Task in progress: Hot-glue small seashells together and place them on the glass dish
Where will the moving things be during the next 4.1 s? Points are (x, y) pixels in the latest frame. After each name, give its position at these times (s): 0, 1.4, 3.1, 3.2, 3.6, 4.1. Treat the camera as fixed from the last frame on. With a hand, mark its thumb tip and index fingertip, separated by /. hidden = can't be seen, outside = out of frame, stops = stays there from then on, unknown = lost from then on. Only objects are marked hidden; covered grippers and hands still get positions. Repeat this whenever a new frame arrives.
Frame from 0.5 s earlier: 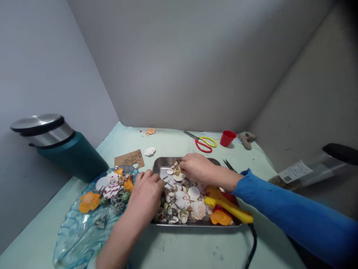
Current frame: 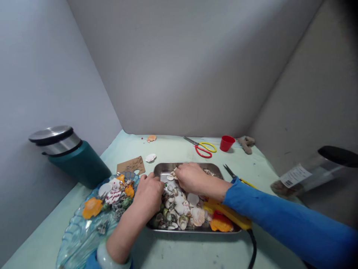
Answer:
left hand: (157, 191)/(162, 195) (163, 171)/(168, 168) (156, 199)/(164, 198) (156, 201)/(164, 198) (155, 202)/(163, 200) (157, 202)/(162, 202)
right hand: (179, 182)/(180, 177) (187, 171)/(184, 169) (176, 198)/(177, 197) (174, 202)/(176, 199) (174, 203)/(174, 200) (172, 206)/(173, 201)

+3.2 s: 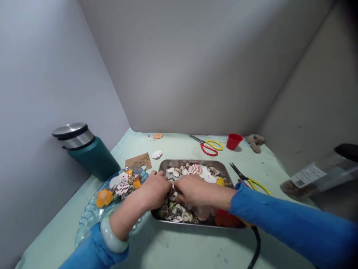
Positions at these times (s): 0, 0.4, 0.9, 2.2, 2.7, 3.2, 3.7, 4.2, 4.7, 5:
red-striped white scallop shell: (195, 170) (195, 170) (195, 170) (195, 170) (195, 170) (195, 170) (195, 170) (195, 170) (194, 189) (199, 171)
left hand: (162, 194)/(169, 192) (161, 195)/(169, 194) (163, 195)/(167, 195) (170, 190)/(173, 190) (168, 189)/(170, 192) (171, 188)/(175, 187) (163, 202)/(167, 203) (162, 196)/(169, 195) (172, 181)/(177, 182) (186, 172)/(190, 172)
right hand: (179, 197)/(181, 193) (179, 197)/(179, 194) (177, 200)/(178, 195) (179, 190)/(178, 183) (179, 189)/(178, 182) (197, 196)/(193, 192) (189, 208)/(186, 202) (186, 209)/(182, 205) (191, 182)/(187, 182) (197, 165)/(197, 164)

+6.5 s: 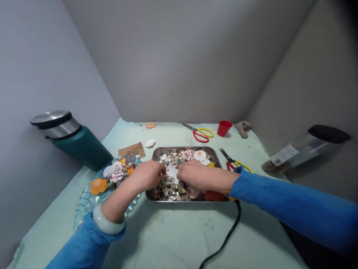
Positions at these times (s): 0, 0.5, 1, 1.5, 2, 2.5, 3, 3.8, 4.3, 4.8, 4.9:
left hand: (161, 176)/(164, 176) (167, 188)/(166, 186) (159, 181)/(165, 184) (166, 164)/(169, 165) (167, 169)/(171, 169) (164, 179)/(170, 176) (168, 172)/(168, 173) (164, 182)/(165, 179) (162, 184)/(164, 180) (163, 185)/(165, 183) (163, 186)/(166, 184)

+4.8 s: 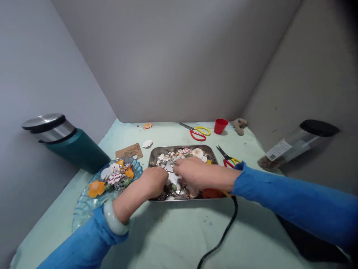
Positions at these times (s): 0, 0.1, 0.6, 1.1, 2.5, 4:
left hand: (160, 184)/(163, 182) (160, 186)/(164, 184) (167, 173)/(166, 174) (154, 181)/(158, 181) (158, 157)/(166, 156) unknown
right hand: (184, 178)/(182, 173) (177, 190)/(175, 184) (195, 192)/(190, 193) (174, 185)/(174, 181) (209, 160)/(208, 160) (170, 170)/(169, 166)

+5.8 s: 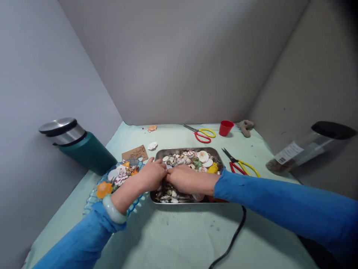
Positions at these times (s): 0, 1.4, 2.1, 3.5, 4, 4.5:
left hand: (162, 179)/(163, 180) (162, 171)/(160, 173) (161, 185)/(161, 186) (167, 158)/(169, 155) (168, 193)/(169, 196) (159, 183)/(164, 186)

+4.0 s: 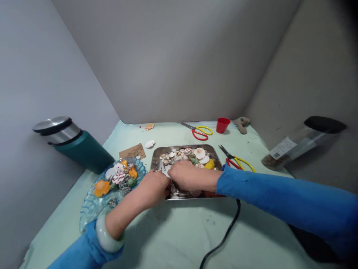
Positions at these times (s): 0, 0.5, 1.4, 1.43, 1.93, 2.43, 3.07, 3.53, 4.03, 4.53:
left hand: (166, 190)/(167, 192) (156, 180)/(161, 183) (163, 173)/(165, 174) (163, 172)/(165, 173) (165, 161)/(166, 159) (164, 190)/(165, 192) (169, 173)/(169, 175) (173, 172)/(176, 171) (163, 174)/(166, 176) (168, 180)/(168, 180)
right hand: (178, 185)/(178, 180) (179, 180)/(175, 181) (179, 161)/(181, 160) (179, 163)/(181, 162) (187, 178)/(184, 180) (175, 186)/(173, 183) (190, 168)/(186, 171) (191, 158)/(190, 160) (193, 185)/(188, 183) (175, 189)/(174, 183)

